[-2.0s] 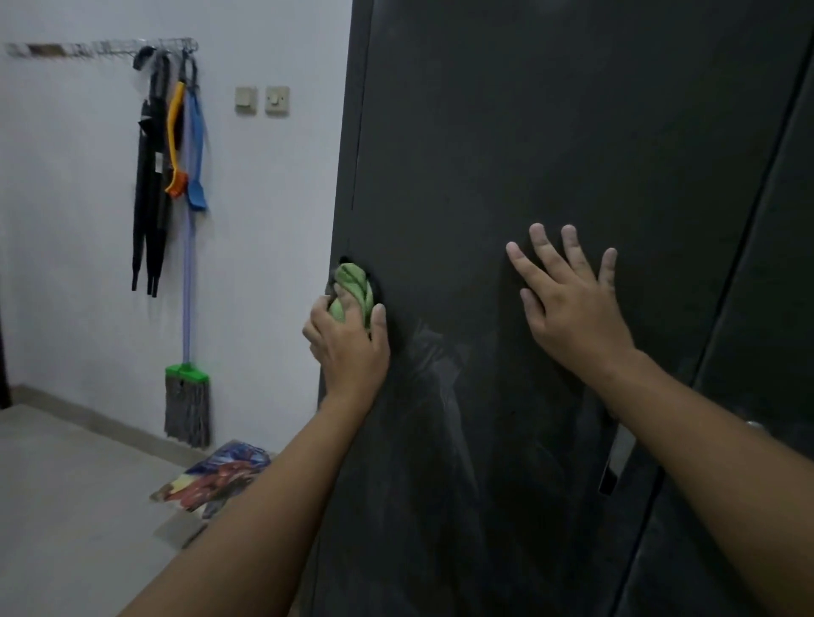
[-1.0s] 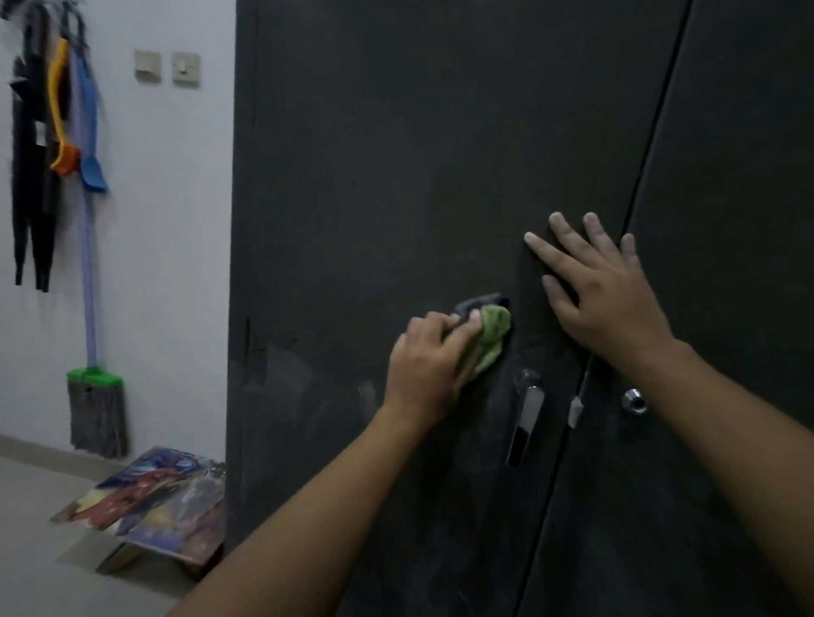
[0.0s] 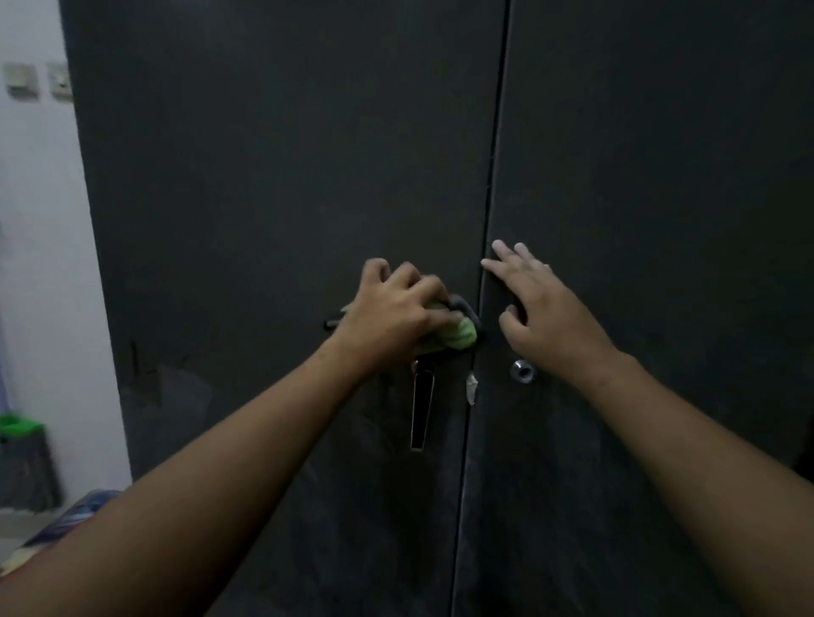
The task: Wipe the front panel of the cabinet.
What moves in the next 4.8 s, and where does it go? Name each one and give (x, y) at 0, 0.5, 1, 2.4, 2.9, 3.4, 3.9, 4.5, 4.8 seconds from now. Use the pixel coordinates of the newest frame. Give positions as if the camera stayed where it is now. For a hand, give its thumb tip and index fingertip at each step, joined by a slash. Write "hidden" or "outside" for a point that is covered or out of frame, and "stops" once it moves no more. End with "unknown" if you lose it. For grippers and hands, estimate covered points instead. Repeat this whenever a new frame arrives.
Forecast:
green and grey cleaning cloth: (445, 328) (428, 316) (349, 428) (203, 400) (155, 373) (159, 451) (306, 433) (249, 460) (176, 484)
left hand: (428, 336)/(452, 308) (421, 333)/(435, 304) (324, 456)/(342, 408) (199, 415)/(190, 397) (136, 372)/(131, 358) (142, 442)/(132, 432) (295, 446)/(298, 419) (194, 491)/(183, 441) (102, 495)/(139, 474)
right hand: (511, 310)/(485, 258) (482, 327)/(479, 261) (401, 366)/(410, 295) (352, 483)/(337, 419) (281, 426)/(254, 370) (295, 438)/(277, 367) (312, 482)/(305, 396) (250, 482)/(254, 410) (197, 491)/(157, 445)

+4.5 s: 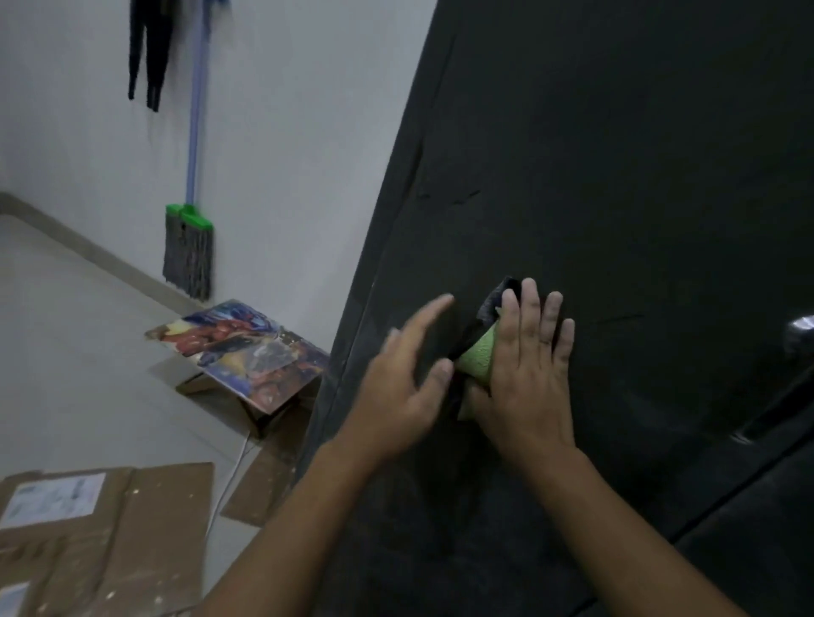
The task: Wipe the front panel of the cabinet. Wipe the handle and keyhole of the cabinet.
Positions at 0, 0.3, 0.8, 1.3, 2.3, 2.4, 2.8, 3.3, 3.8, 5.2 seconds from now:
green and grey cleaning cloth: (483, 346) (389, 334) (381, 312) (480, 331) (615, 451) (641, 438) (644, 495) outside (690, 493) outside
left hand: (443, 354)/(446, 293) (315, 311)/(349, 306) (307, 334)/(341, 333) (370, 325)/(347, 287) (436, 367)/(417, 325) (441, 370)/(424, 330) (570, 473)/(568, 446) outside outside outside
right hand: (469, 369)/(517, 292) (402, 351)/(386, 285) (407, 318)/(373, 273) (498, 339)/(467, 288) (639, 471)/(618, 405) (656, 473)/(655, 399) (663, 561)/(658, 464) outside (699, 525)/(682, 468) outside

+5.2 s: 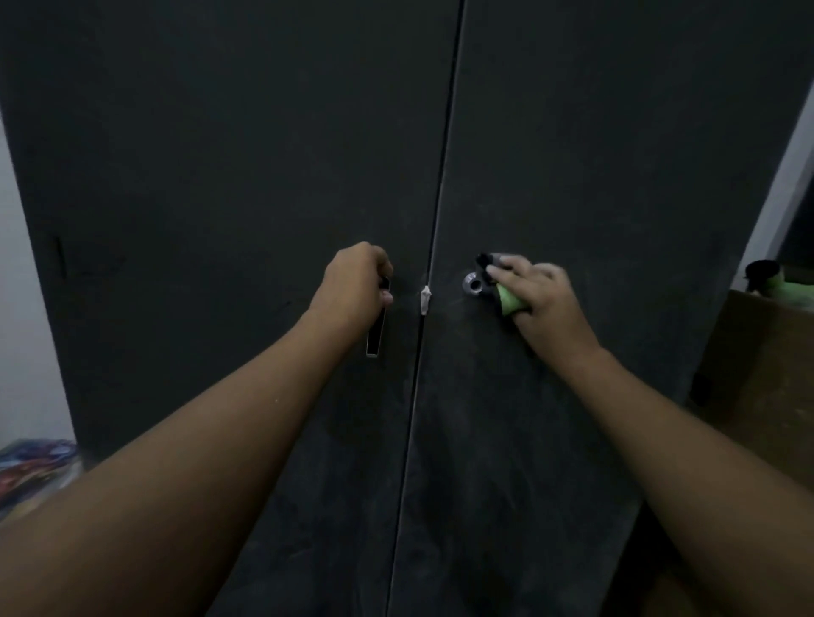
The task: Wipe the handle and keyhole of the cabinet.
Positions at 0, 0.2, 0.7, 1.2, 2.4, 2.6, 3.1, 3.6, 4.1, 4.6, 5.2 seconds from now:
green and grey cleaning cloth: (502, 291) (509, 334) (447, 355) (450, 343) (414, 327) (414, 347) (368, 238) (401, 269) (491, 291) (552, 322) (581, 314)
left hand: (382, 291)/(383, 269) (382, 292)/(387, 272) (383, 297)/(391, 272) (386, 299)/(392, 273) (380, 304)/(386, 269) (381, 306)/(386, 269) (304, 270)/(306, 269) (297, 286)/(304, 279) (422, 277)/(430, 226) (485, 272)/(500, 237) (553, 240)/(564, 214)
right hand: (531, 316)/(495, 269) (540, 353)/(494, 315) (469, 371)/(438, 329) (468, 361)/(448, 321) (422, 338)/(408, 292) (420, 354)/(398, 314) (377, 255)/(370, 209) (422, 273)/(380, 263) (512, 310)/(478, 262) (565, 323)/(530, 299) (590, 325)/(575, 277)

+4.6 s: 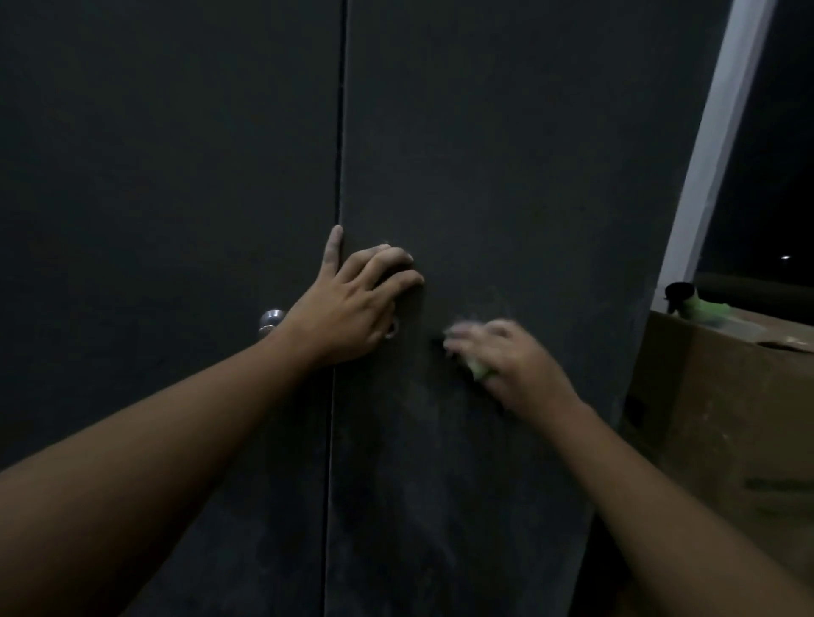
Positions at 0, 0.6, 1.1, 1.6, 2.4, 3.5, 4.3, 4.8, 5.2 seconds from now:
green and grey cleaning cloth: (473, 363) (504, 352) (633, 340) (618, 343) (509, 397) (419, 413) (387, 447) (383, 267) (367, 312)
left hand: (395, 314)/(411, 274) (467, 276)/(479, 247) (474, 280)/(483, 243) (478, 279)/(483, 243) (480, 280)/(484, 244) (478, 281)/(489, 251) (300, 361)/(299, 339) (297, 382)/(314, 336) (296, 381)/(311, 337)
right hand: (487, 363)/(450, 339) (514, 362)/(495, 312) (637, 332)/(661, 312) (614, 342)/(641, 313) (519, 407)/(502, 365) (419, 410)/(398, 394) (390, 471)/(355, 438) (393, 292)/(385, 229) (386, 316)/(339, 294)

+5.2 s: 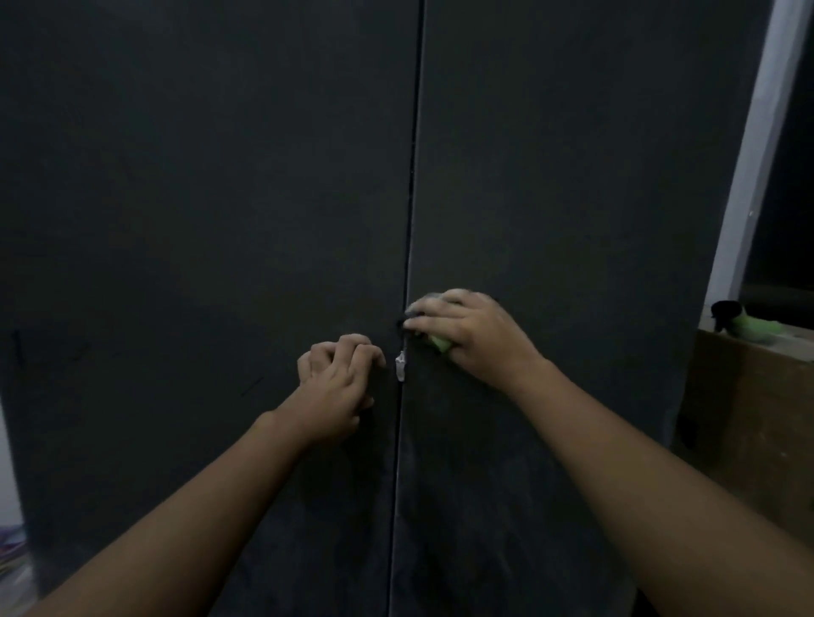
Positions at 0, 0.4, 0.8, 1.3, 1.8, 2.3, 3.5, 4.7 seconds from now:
green and grey cleaning cloth: (434, 335) (421, 287) (375, 327) (303, 313) (282, 336) (286, 436) (261, 542) (388, 464)
left hand: (373, 397)/(385, 358) (357, 383)/(380, 357) (332, 399)/(336, 373) (294, 289)/(305, 322) (243, 314)/(233, 320) (310, 455)/(302, 418) (278, 556)/(273, 518) (405, 474)/(395, 445)
right hand: (451, 339)/(409, 319) (422, 303)/(408, 253) (382, 331)/(346, 307) (297, 336)/(287, 272) (356, 356)/(341, 339) (350, 379)/(338, 404) (318, 553)/(324, 486) (435, 545)/(451, 477)

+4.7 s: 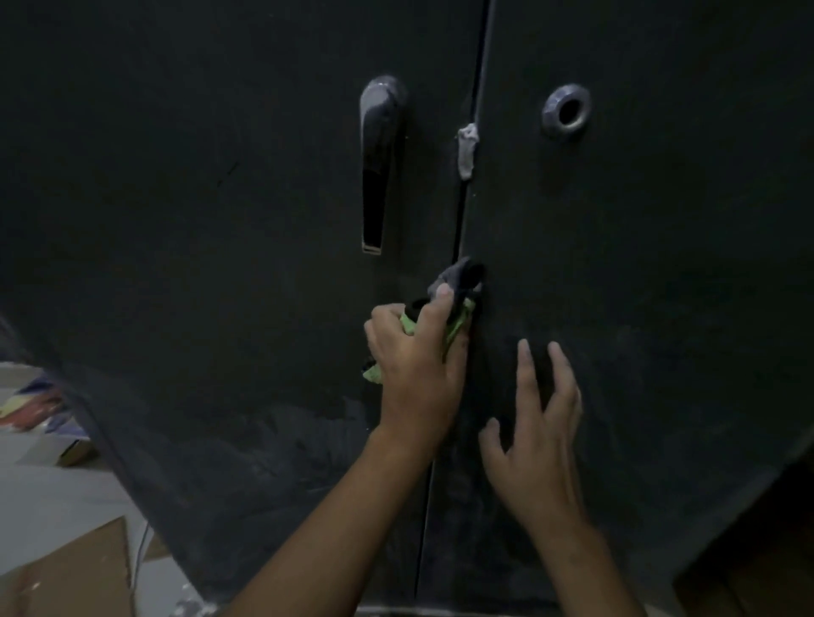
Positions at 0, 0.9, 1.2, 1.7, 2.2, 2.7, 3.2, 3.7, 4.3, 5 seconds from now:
green and grey cleaning cloth: (435, 314) (455, 374) (401, 279) (399, 326) (485, 363) (535, 373) (645, 345) (690, 324) (766, 280) outside
left hand: (458, 329)/(446, 289) (473, 411)/(488, 357) (416, 294)/(414, 254) (414, 342)/(409, 312) (502, 380)/(510, 339) (518, 387)/(536, 327) (508, 390)/(526, 319) (487, 365)/(522, 272) (611, 280)/(697, 185) (678, 255)/(751, 182)
right hand: (492, 421)/(527, 342) (504, 420)/(547, 342) (494, 426)/(535, 345) (477, 437)/(505, 349) (504, 438)/(534, 358) (525, 401)/(538, 339) (623, 355)/(683, 300) (671, 334)/(742, 276) (759, 301)/(768, 232) outside

